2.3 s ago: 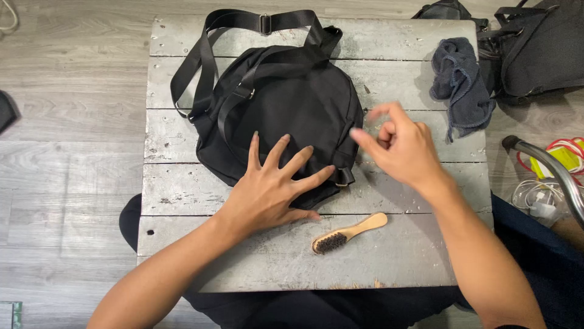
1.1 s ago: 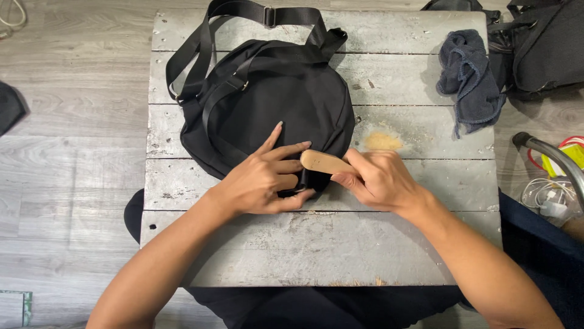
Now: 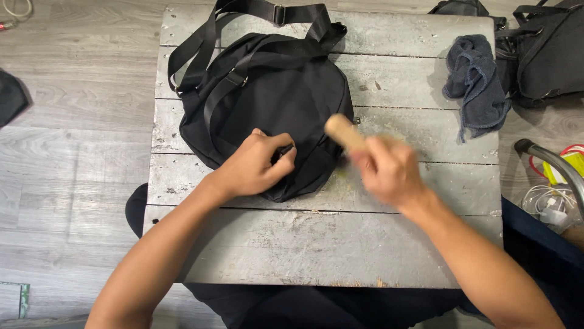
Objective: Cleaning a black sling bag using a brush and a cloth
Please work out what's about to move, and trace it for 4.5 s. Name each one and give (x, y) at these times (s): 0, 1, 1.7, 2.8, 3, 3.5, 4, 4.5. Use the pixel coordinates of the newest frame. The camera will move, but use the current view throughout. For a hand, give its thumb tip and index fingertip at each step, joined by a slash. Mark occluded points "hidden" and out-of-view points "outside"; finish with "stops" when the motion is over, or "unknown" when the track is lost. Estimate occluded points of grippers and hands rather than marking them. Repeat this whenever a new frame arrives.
wooden cleaning brush: (352, 140) (357, 117) (346, 146) (310, 184) (323, 161) (319, 173) (369, 114) (337, 143)
left hand: (295, 153)/(285, 163) (283, 138)/(276, 157) (274, 137)/(274, 156) (276, 125)/(281, 142) (275, 125)/(278, 144) (271, 134)/(269, 155) (267, 134)/(269, 154) (275, 127)/(282, 145)
right hand: (354, 153)/(366, 164) (362, 132)/(369, 139) (345, 155)/(358, 167) (309, 195)/(330, 198) (324, 174)/(336, 183) (321, 183)/(332, 191) (371, 128)/(377, 140) (338, 156)/(352, 166)

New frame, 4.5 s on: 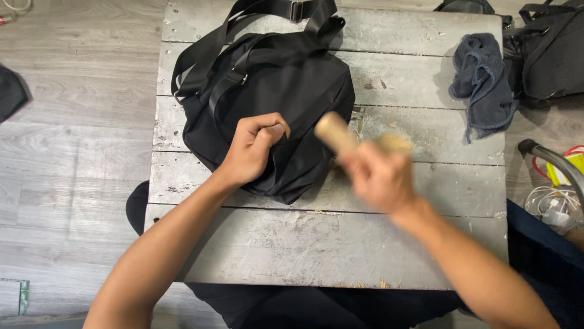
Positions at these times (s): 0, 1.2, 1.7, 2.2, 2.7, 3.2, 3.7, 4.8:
wooden cleaning brush: (343, 142) (339, 143) (311, 200) (422, 96) (414, 97) stops
dark blue-grey cloth: (484, 84) (484, 84) (484, 84) (484, 84) (484, 84) (464, 85) (311, 160) (300, 180)
left hand: (280, 126)/(287, 144) (280, 127)/(281, 146) (282, 130)/(283, 149) (283, 134)/(283, 151) (285, 136)/(283, 152) (287, 138)/(285, 154) (287, 131)/(289, 150) (291, 135)/(290, 154)
right hand: (344, 155)/(358, 166) (338, 156)/(356, 167) (310, 209)/(335, 212) (412, 107)/(430, 112) (463, 72)/(500, 61) (458, 92)/(477, 81) (309, 186)/(315, 165) (303, 198)/(307, 174)

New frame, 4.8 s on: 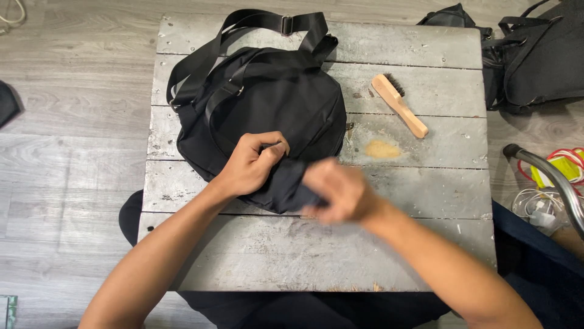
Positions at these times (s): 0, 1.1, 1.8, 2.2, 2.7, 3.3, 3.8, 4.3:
black sling bag: (262, 125) (259, 125) (260, 125) (262, 126) (264, 134) (275, 105) (314, 136) (315, 135)
wooden cleaning brush: (400, 106) (400, 106) (400, 106) (400, 106) (400, 106) (400, 91) (415, 95) (326, 167)
dark blue-grey cloth: (294, 186) (337, 118) (288, 186) (451, 69) (455, 86) stops
left hand: (284, 142)/(284, 160) (280, 142)/(279, 161) (282, 142)/(279, 161) (315, 207)/(301, 191) (325, 216)/(302, 160) (235, 151)/(227, 125) (235, 150)/(238, 147) (319, 217)/(289, 122)
right hand: (297, 203)/(301, 180) (337, 131)/(345, 116) (296, 208)/(297, 184) (450, 79)/(469, 72) (395, 108)/(422, 87) (403, 100)/(409, 98) (405, 103)/(419, 98) (329, 173)/(315, 156)

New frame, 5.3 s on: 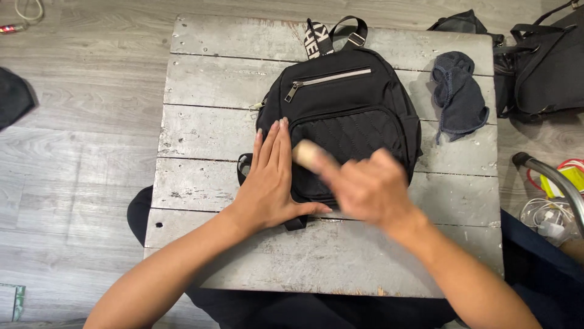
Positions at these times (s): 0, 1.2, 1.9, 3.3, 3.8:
wooden cleaning brush: (323, 165) (376, 124) (338, 156) (385, 120) (335, 173)
left hand: (332, 218)/(287, 125) (275, 123)/(254, 131) (282, 145)/(312, 116) (285, 141)/(295, 109) (285, 139)/(294, 110)
right hand: (326, 171)/(311, 154) (378, 136)/(373, 119) (343, 161)/(328, 144) (393, 125)/(382, 104) (346, 183)/(327, 168)

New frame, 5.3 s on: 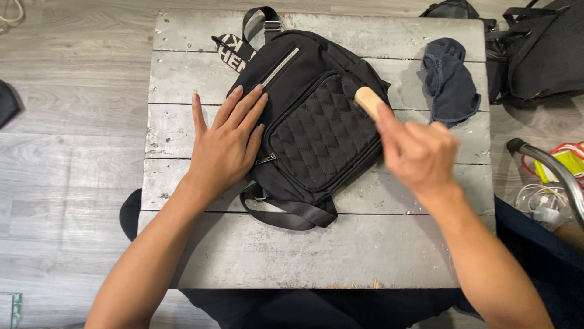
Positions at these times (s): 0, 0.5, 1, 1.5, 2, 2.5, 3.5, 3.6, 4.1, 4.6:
wooden cleaning brush: (378, 111) (348, 130) (385, 104) (363, 125) (341, 148) (313, 180) (334, 164) (381, 112) (375, 119) (328, 169)
left hand: (261, 127)/(267, 95) (260, 128)/(267, 96) (261, 127)/(266, 95) (257, 126)/(260, 95) (258, 126)/(260, 95) (256, 127)/(258, 95) (258, 129)/(261, 95) (258, 128)/(261, 95) (256, 125)/(255, 92) (254, 126)/(256, 92)
right hand: (380, 125)/(372, 108) (360, 140)/(345, 130) (391, 122)/(380, 101) (369, 136)/(357, 115) (350, 158)/(336, 144) (327, 189)/(309, 181) (350, 170)/(333, 155) (389, 128)/(380, 110) (379, 128)/(374, 109) (336, 174)/(323, 164)

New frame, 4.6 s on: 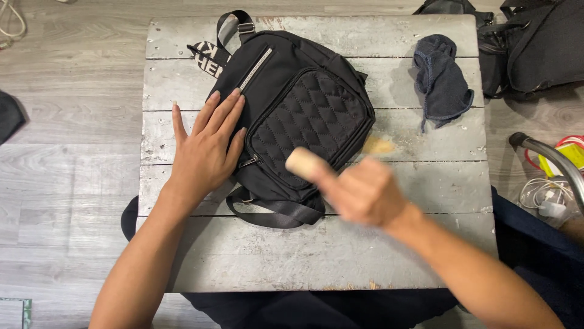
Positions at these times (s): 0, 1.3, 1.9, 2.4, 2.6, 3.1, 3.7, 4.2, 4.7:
wooden cleaning brush: (316, 172) (294, 173) (228, 109) (229, 109) (238, 112) (242, 111) stops
dark blue-grey cloth: (442, 80) (442, 80) (430, 68) (433, 65) (412, 70) (294, 115) (299, 89) (305, 84) (317, 86)
left hand: (243, 131)/(243, 98) (280, 173)/(281, 158) (226, 125)/(224, 123) (227, 126)/(226, 123) (240, 125)/(232, 122) (246, 125)/(233, 121) (245, 123)/(230, 121) (249, 121)/(231, 121) (250, 121)/(233, 121)
right hand: (325, 177)/(310, 167) (341, 184)/(349, 150) (406, 81)/(440, 42) (425, 76)/(439, 48) (417, 78)/(430, 53) (296, 134)/(272, 112) (310, 107)/(295, 92) (312, 111)/(299, 97) (326, 106)/(319, 98)

